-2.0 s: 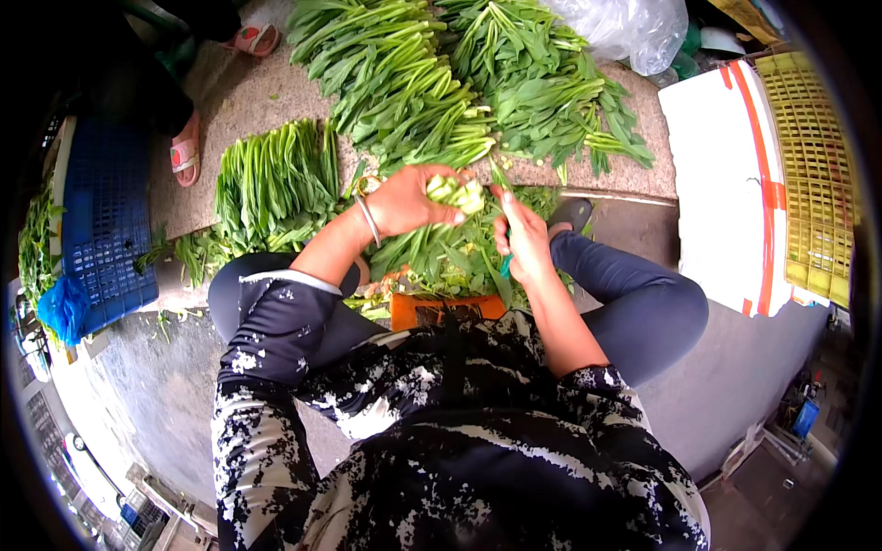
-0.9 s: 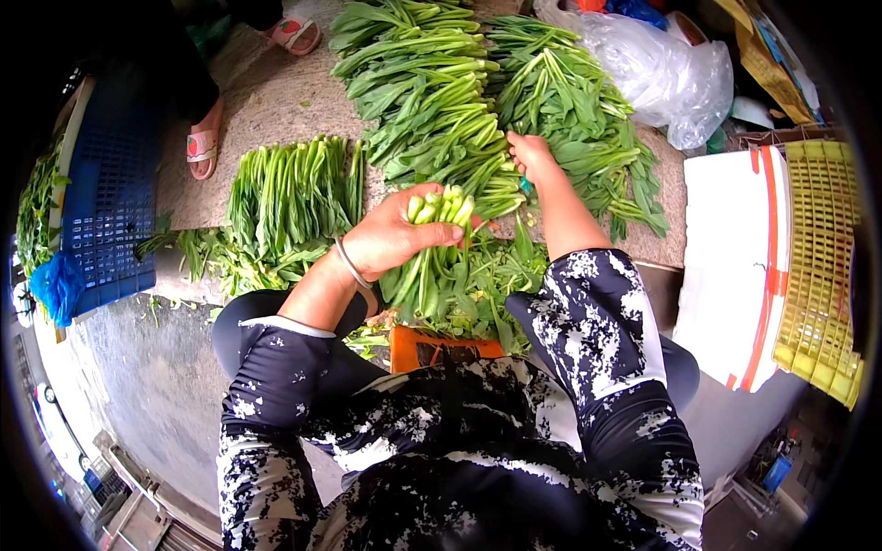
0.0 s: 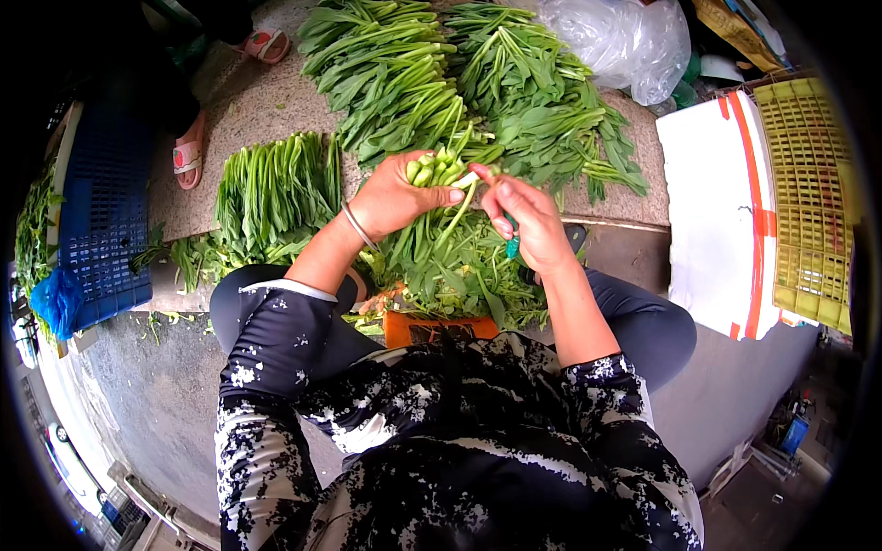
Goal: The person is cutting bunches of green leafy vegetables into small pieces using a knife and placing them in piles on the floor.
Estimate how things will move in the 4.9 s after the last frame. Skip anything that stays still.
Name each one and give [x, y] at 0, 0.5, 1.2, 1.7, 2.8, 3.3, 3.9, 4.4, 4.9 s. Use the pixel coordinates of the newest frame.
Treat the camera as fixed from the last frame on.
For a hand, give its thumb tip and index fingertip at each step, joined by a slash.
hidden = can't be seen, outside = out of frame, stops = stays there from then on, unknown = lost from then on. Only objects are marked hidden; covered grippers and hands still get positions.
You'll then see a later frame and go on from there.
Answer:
small knife with teal handle: [511, 231] [498, 253] [496, 171] [507, 197] [493, 200] [510, 214] [510, 256] [506, 239] [490, 232]
bunch of leafy greens: [431, 193] [418, 212] [424, 203] [439, 208] [412, 212] [429, 219] [423, 231] stops
left hand: [464, 196]/[462, 178] [449, 216]/[452, 195] [444, 212]/[449, 180] [467, 217]/[470, 194] [439, 214]/[442, 183] [455, 211]/[460, 183] [449, 225]/[456, 197] [452, 227]/[458, 201] [450, 218]/[450, 185]
right hand: [500, 184]/[474, 172] [477, 210]/[458, 193] [470, 126]/[476, 130] [494, 163]/[489, 171] [496, 154]/[497, 164] [482, 193]/[480, 194] [491, 216]/[477, 189] [500, 208]/[485, 192] [477, 193]/[463, 181]

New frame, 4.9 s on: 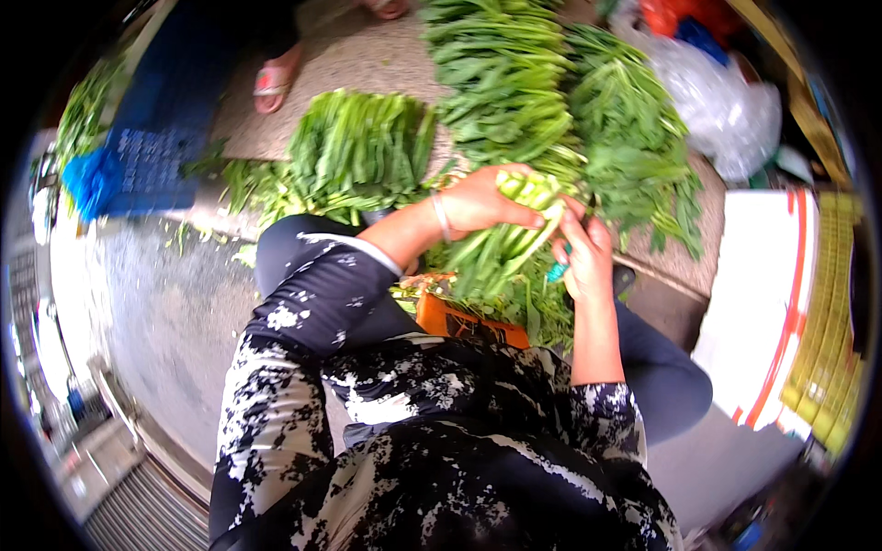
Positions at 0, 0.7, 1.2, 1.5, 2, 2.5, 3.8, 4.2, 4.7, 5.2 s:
small knife with teal handle: [568, 251] [490, 210] [365, 185] [415, 171] [375, 101] [415, 98] [551, 177] [563, 202] [561, 232] [553, 242]
bunch of leafy greens: [510, 231] [434, 207] [334, 138] [346, 143] [339, 129] [355, 132] hidden hidden hidden hidden
bunch of leafy greens: hidden hidden hidden hidden hidden hidden hidden [531, 192] [534, 209] [529, 226]
left hand: [540, 226]/[546, 194] [453, 190]/[448, 166] [348, 103]/[346, 112] [341, 107]/[320, 110] [370, 152]/[311, 112] [382, 146]/[324, 114] [424, 160]/[421, 113] [533, 175]/[533, 158] [545, 210]/[537, 206] [536, 222]/[529, 229]
right hand: [569, 210]/[556, 195] [461, 184]/[472, 163] [347, 136]/[351, 139] [386, 118]/[389, 115] [348, 100]/[353, 103] [388, 99]/[396, 101] [552, 127]/[557, 143] [533, 179]/[535, 186] [567, 213]/[554, 188] [553, 229]/[539, 210]

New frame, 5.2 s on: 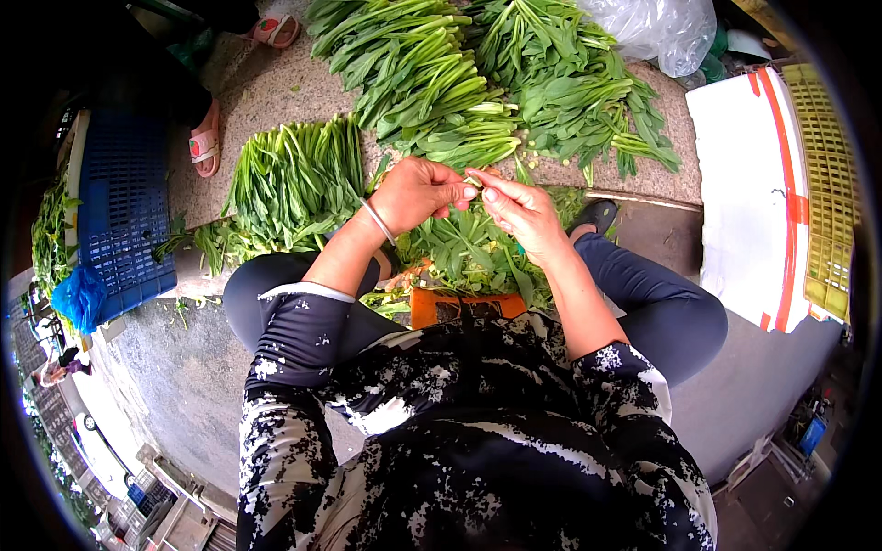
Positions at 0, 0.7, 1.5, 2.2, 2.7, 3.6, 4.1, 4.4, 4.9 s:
small knife with teal handle: [496, 204] [511, 220] [502, 121] [572, 167] [533, 214] [516, 157] [509, 198] [524, 240] [518, 254]
bunch of leafy greens: [466, 196] [464, 231] [444, 187] [448, 148] [475, 180] [459, 183] [409, 177] [446, 202] [452, 206]
left hand: [471, 190]/[468, 198] [469, 223]/[456, 225] [463, 197]/[465, 186] [457, 135]/[457, 133] [488, 187]/[483, 184] [471, 183]/[467, 189] [438, 137]/[439, 141] [478, 188]/[471, 183] [476, 214]/[467, 204]
right hand: [489, 191]/[472, 176] [481, 201]/[482, 205] [486, 80]/[491, 87] [562, 132]/[553, 127] [520, 172]/[499, 164] [490, 112]/[503, 114] [474, 178]/[477, 167] [508, 192]/[488, 184] [485, 211]/[471, 195]

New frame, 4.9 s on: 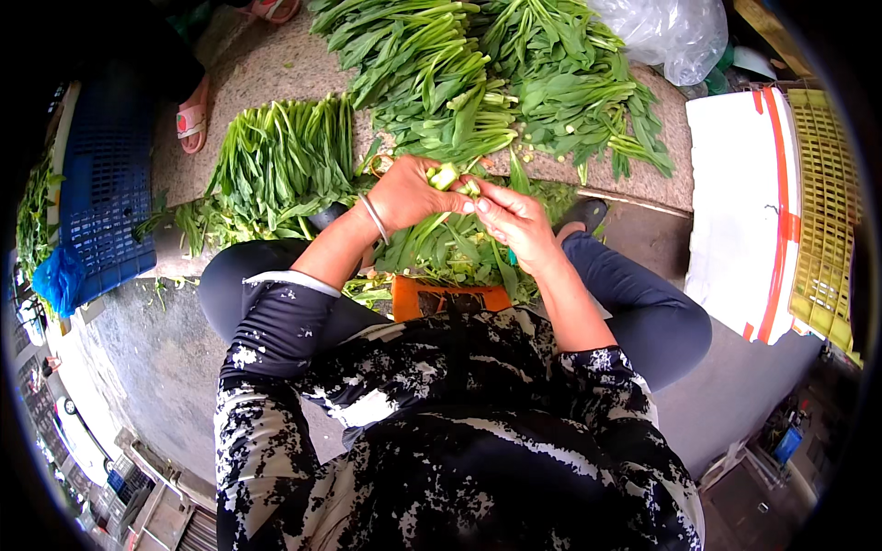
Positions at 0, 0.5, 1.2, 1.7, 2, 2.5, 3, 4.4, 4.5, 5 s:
small knife with teal handle: [510, 248] [504, 173] [505, 239] [505, 249] [535, 256] [528, 175] [517, 239] [494, 235] [495, 226] [513, 170]
bunch of leafy greens: [445, 196] [438, 194] [431, 197] [447, 200] [431, 204] [433, 168] [456, 189] [445, 207] stops
left hand: [470, 204]/[461, 194] [453, 211]/[431, 180] [466, 166]/[462, 161] [471, 205]/[460, 193] [454, 201]/[445, 196] [450, 181]/[443, 163] [481, 207]/[471, 189] [462, 230]/[443, 201] [458, 225]/[442, 200] [453, 215]/[443, 190]
right hand: [479, 203]/[465, 185] [488, 107]/[492, 125] [484, 213]/[478, 204] [486, 195]/[471, 181] [508, 197]/[515, 199] [512, 143]/[517, 147] [508, 195]/[492, 178] [471, 189]/[467, 198] [472, 181]/[466, 191] [508, 122]/[509, 132]

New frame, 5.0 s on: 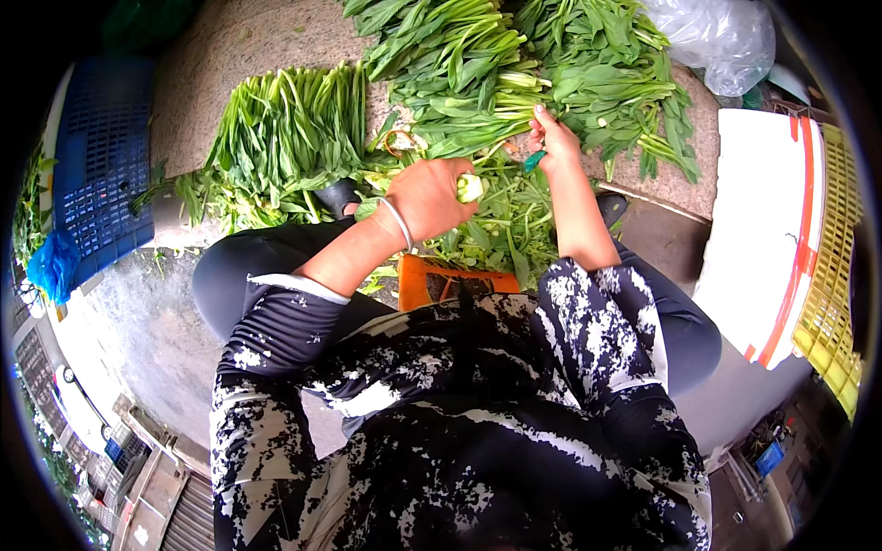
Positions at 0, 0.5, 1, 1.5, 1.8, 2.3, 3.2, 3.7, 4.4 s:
small knife with teal handle: [536, 157] [553, 198] [543, 242] [534, 225] [536, 198] [537, 177] [539, 256] [482, 224] [378, 203]
bunch of leafy greens: [466, 191] [482, 176] [480, 182] [475, 204] [465, 212] [463, 190] [458, 227] [432, 194] [278, 132]
left hand: [472, 207]/[463, 178] [510, 200]/[498, 173] [504, 208]/[495, 184] [498, 226]/[490, 200] [479, 230]/[474, 206] [475, 211]/[465, 182] [494, 223]/[501, 198] [444, 148]/[439, 140] [282, 113]/[244, 97]
right hand: [536, 106]/[535, 115] [543, 169]/[524, 160] [533, 189]/[510, 166] [510, 200]/[500, 196] [529, 149]/[526, 156] [533, 133]/[540, 132] [525, 212]/[515, 184] [449, 212]/[460, 184] [341, 154]/[342, 139]

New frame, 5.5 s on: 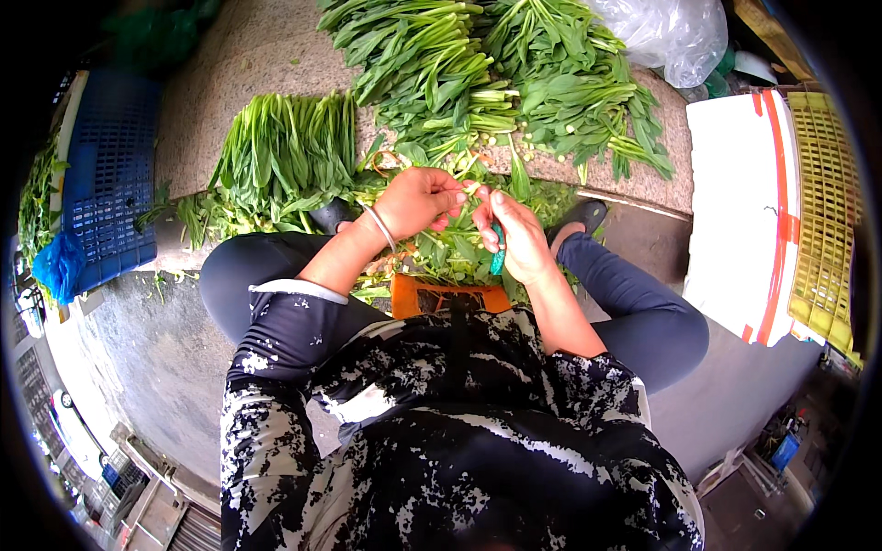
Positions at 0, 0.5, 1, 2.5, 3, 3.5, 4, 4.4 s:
small knife with teal handle: [498, 241] [473, 234] [455, 217] [485, 212] [512, 174] [531, 201] [508, 241] [500, 248]
small bunch of leafy greens: hidden hidden [406, 173] [444, 188] [433, 200] [443, 182] [448, 201] [447, 200]
left hand: [461, 197]/[460, 201] [429, 199]/[426, 204] [415, 175]/[408, 172] [449, 198]/[444, 187] [440, 211]/[433, 185] [463, 191]/[464, 165] [462, 209]/[458, 186] [458, 210]/[448, 188]
right hand: [502, 191]/[473, 196] [459, 175]/[453, 182] [448, 176]/[450, 181] [467, 194]/[461, 176] [511, 125]/[507, 137] [507, 181]/[510, 162] [501, 193]/[482, 183] [486, 197]/[474, 201]

